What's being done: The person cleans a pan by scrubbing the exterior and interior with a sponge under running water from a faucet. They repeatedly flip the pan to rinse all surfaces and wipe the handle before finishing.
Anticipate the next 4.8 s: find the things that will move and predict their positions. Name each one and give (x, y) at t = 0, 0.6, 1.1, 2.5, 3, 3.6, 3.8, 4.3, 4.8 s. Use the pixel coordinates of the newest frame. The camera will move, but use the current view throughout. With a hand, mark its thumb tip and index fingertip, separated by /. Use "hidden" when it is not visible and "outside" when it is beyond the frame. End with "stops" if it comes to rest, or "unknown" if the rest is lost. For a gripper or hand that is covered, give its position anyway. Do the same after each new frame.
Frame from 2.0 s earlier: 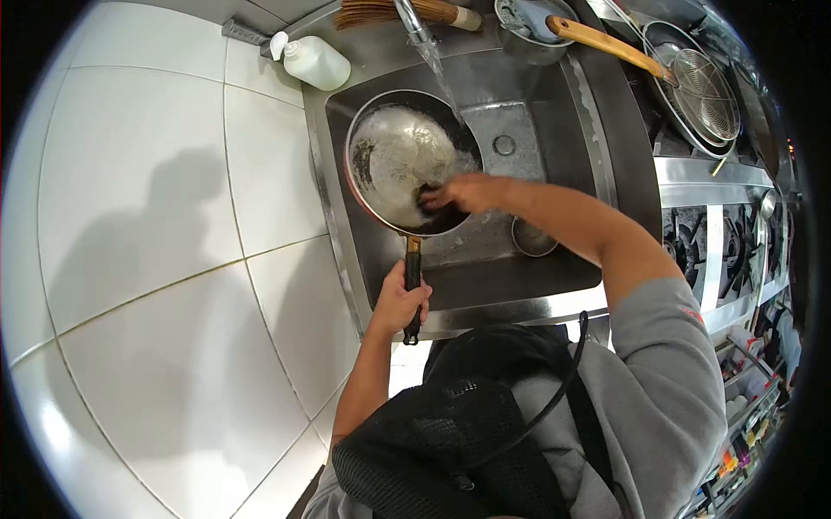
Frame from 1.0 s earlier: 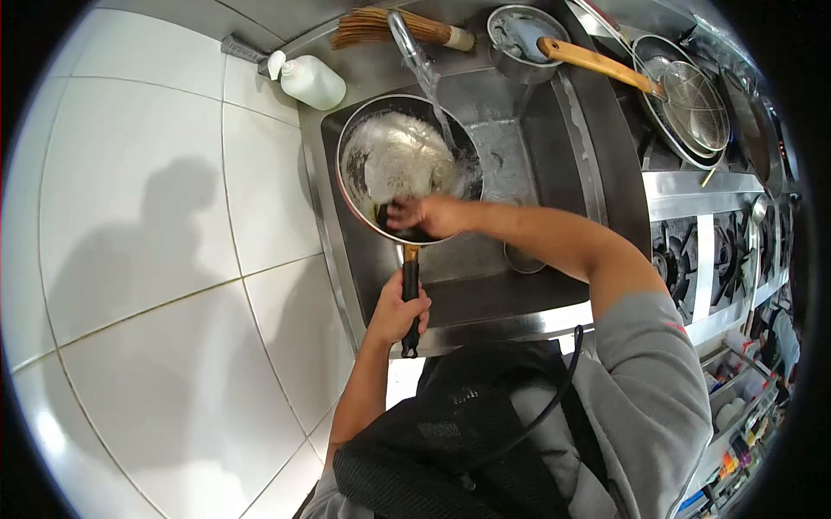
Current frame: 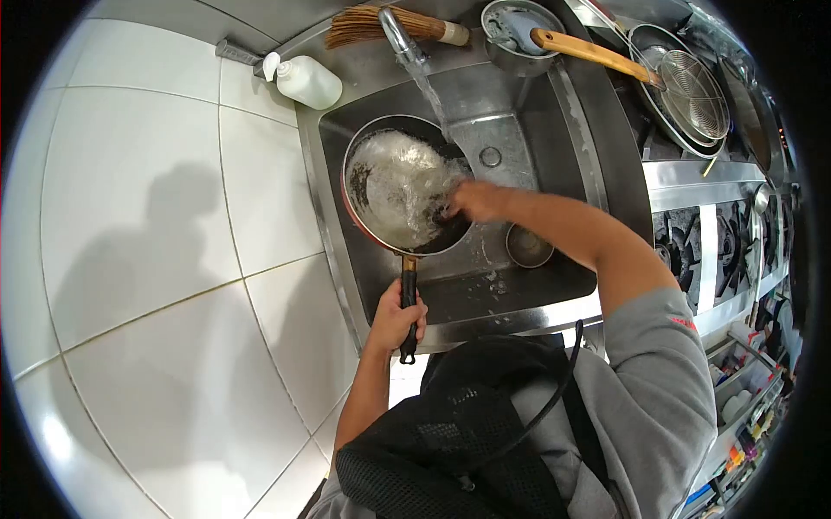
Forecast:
red and black frying pan: (408, 184) (392, 229) (413, 311) (413, 354) (413, 354) (409, 351) (402, 354) (407, 356) (468, 231)
dark scouring pad: (449, 206) (493, 204) (440, 250) (425, 353) (437, 354) (429, 311) (394, 315) (499, 311) (572, 283)
left hand: (425, 304)/(415, 292) (391, 343)/(377, 335) (450, 405)/(442, 393) (438, 422)/(434, 415) (439, 423)/(435, 415) (436, 421)/(433, 415) (434, 421)/(433, 415) (432, 419)/(427, 412) (473, 326)/(467, 317)
right hand: (461, 210)/(442, 214) (507, 207)/(496, 196) (455, 251)/(441, 235) (444, 342)/(422, 346) (456, 344)/(441, 356) (454, 318)/(434, 323) (410, 319)/(397, 309) (505, 316)/(499, 303) (584, 282)/(580, 275)

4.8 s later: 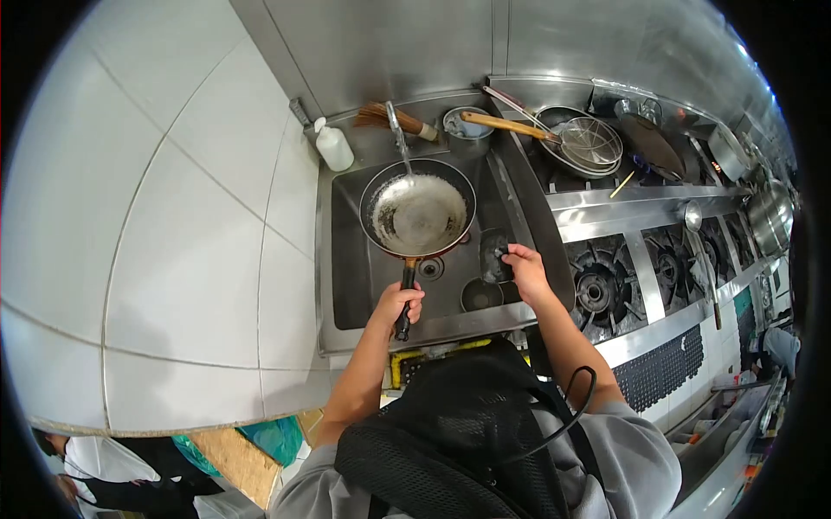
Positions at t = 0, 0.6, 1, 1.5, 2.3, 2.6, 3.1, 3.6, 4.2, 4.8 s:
red and black frying pan: (417, 209) (404, 199) (390, 207) (386, 213) (403, 225) (408, 238) (407, 233) (414, 239) (384, 242) (378, 236)
dark scouring pad: (495, 256) (452, 185) (391, 255) (392, 266) (454, 186) (444, 187) (424, 188) (401, 190) (428, 132) hidden
left hand: (421, 289)/(416, 285) (404, 285)/(399, 280) (388, 296)/(382, 291) (381, 296)/(376, 291) (342, 303)/(330, 287) (378, 320)/(366, 307) (357, 266)/(373, 256) (383, 242)/(384, 247) (364, 244)/(363, 265) (355, 235)/(360, 257)
right hand: (504, 254)/(500, 248) (461, 189)/(461, 181) (402, 255)/(383, 254) (401, 264)/(395, 263) (457, 186)/(453, 187) (446, 176)/(445, 181) (441, 171)/(441, 175) (392, 196)/(399, 191) (425, 144)/(430, 138) (462, 129)/(466, 122)

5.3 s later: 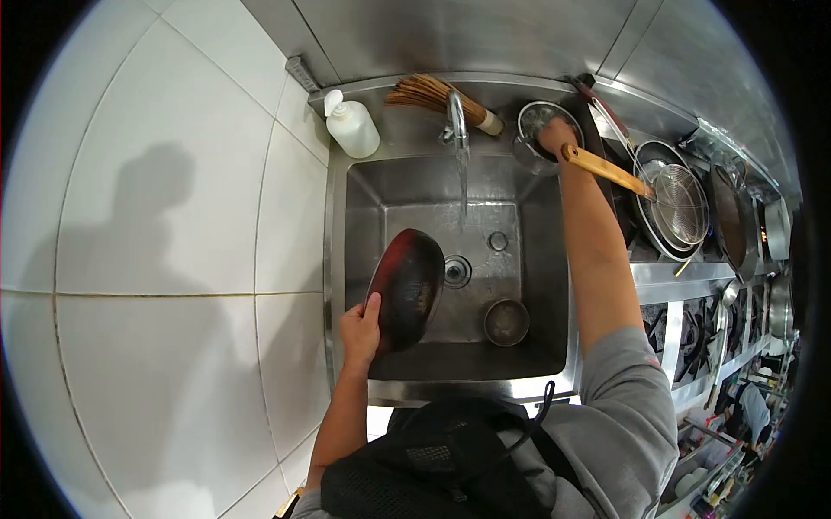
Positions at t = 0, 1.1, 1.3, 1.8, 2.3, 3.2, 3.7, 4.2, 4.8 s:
red and black frying pan: (406, 288) (398, 291) (399, 290) (393, 293) (388, 306) (389, 330) (392, 298) (393, 288) (394, 320)
blue and green sponge: (548, 132) (548, 132) (540, 126) (552, 119) (389, 268) (375, 248) (542, 119) (542, 119) (380, 273)
left hand: (376, 291)/(381, 312) (364, 293)/(373, 309) (365, 292)/(374, 309) (358, 292)/(371, 310) (352, 283)/(359, 289) (396, 310)/(370, 283) (376, 273)/(359, 280) (375, 255)/(365, 266) (394, 277)/(379, 256)
right hand: (545, 126)/(550, 128) (493, 142)/(489, 127) (548, 128)/(554, 117) (533, 127)/(565, 105) (394, 242)/(361, 236) (339, 226)/(359, 242) (527, 116)/(554, 100) (539, 122)/(549, 107) (361, 242)/(353, 252)

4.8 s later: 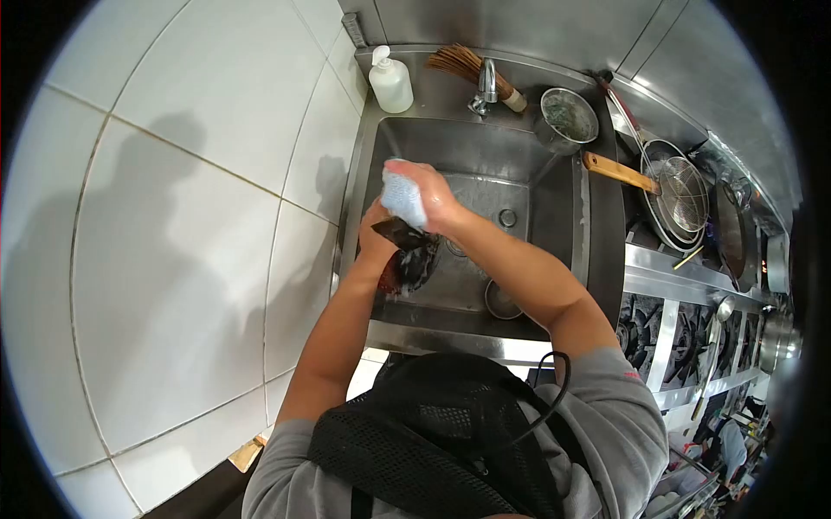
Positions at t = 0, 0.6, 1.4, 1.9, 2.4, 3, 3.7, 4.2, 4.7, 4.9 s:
red and black frying pan: (408, 249) (399, 229) (398, 223) (395, 229) (397, 236) (400, 237) (405, 210) (405, 195) stops
dark scouring pad: (400, 234) (406, 229) (407, 233) (413, 239) (432, 199) (404, 192) (413, 163) (394, 195) (394, 191) (415, 162)
blue and green sponge: (404, 197) (419, 167) (549, 102) (568, 117) stops
left hand: (414, 207)/(403, 187) (396, 181)/(384, 173) (403, 219)/(371, 172) (409, 230)/(382, 177) (376, 202)/(371, 208) (363, 222)/(371, 239) (373, 197)/(381, 217) (370, 188)/(379, 204) stops
right hand: (395, 157)/(384, 168) (413, 166)/(429, 150) (542, 104)/(560, 95) (420, 236)/(426, 213) (431, 191)/(436, 181) (403, 188)/(399, 172) (410, 172)/(415, 151) (393, 202)/(392, 171) (396, 201)/(393, 169) (412, 155)/(410, 147)

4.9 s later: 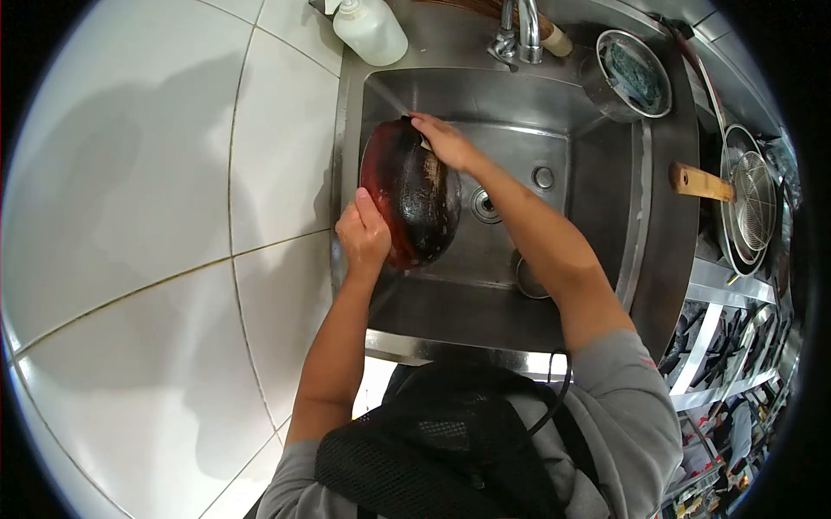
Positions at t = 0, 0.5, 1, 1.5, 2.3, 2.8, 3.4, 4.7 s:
red and black frying pan: (409, 193) (407, 208) (390, 244) (400, 246) (394, 239) (394, 233) (391, 228) (399, 244)
dark scouring pad: (419, 132) (418, 157) (407, 187) (434, 196) (383, 203) (380, 185) (400, 177) (440, 233)
left hand: (360, 189)/(374, 204) (360, 214)/(369, 226) (368, 236)/(350, 244) (363, 241)/(353, 254) (362, 244)/(361, 257) (362, 242)/(365, 254) (358, 234)/(362, 250) (360, 248)/(365, 265)
right hand: (412, 125)/(410, 110) (411, 149)/(412, 129) (406, 169)/(404, 163) (433, 175)/(422, 181) (381, 213)/(384, 180) (380, 191)/(382, 170) (394, 171)/(402, 165) (435, 207)/(414, 221)

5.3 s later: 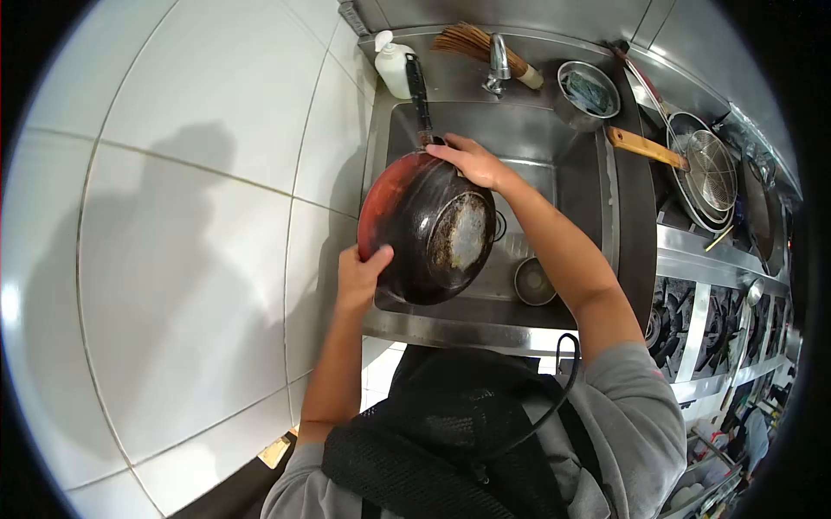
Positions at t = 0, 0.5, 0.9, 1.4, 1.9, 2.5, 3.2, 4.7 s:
red and black frying pan: (427, 227) (361, 240) (389, 255) (416, 235) (436, 210) (481, 229) (469, 198) (425, 153)
dark scouring pad: (441, 144) (345, 170) (367, 208) (389, 161) (427, 153) (468, 145) (455, 223) (505, 107)
left hand: (388, 242)/(389, 243) (334, 271)/(335, 268) (378, 248)/(374, 260) (380, 201)/(391, 213) (383, 177)/(391, 186) (459, 197)/(456, 214) (428, 158)/(433, 161) (388, 145)/(393, 145)
right hand: (431, 142)/(439, 142) (327, 186)/(333, 159) (354, 223)/(352, 192) (375, 167)/(377, 149) (408, 240)/(401, 197) (469, 155)/(464, 130) (461, 236)/(459, 191) (500, 92)/(491, 98)

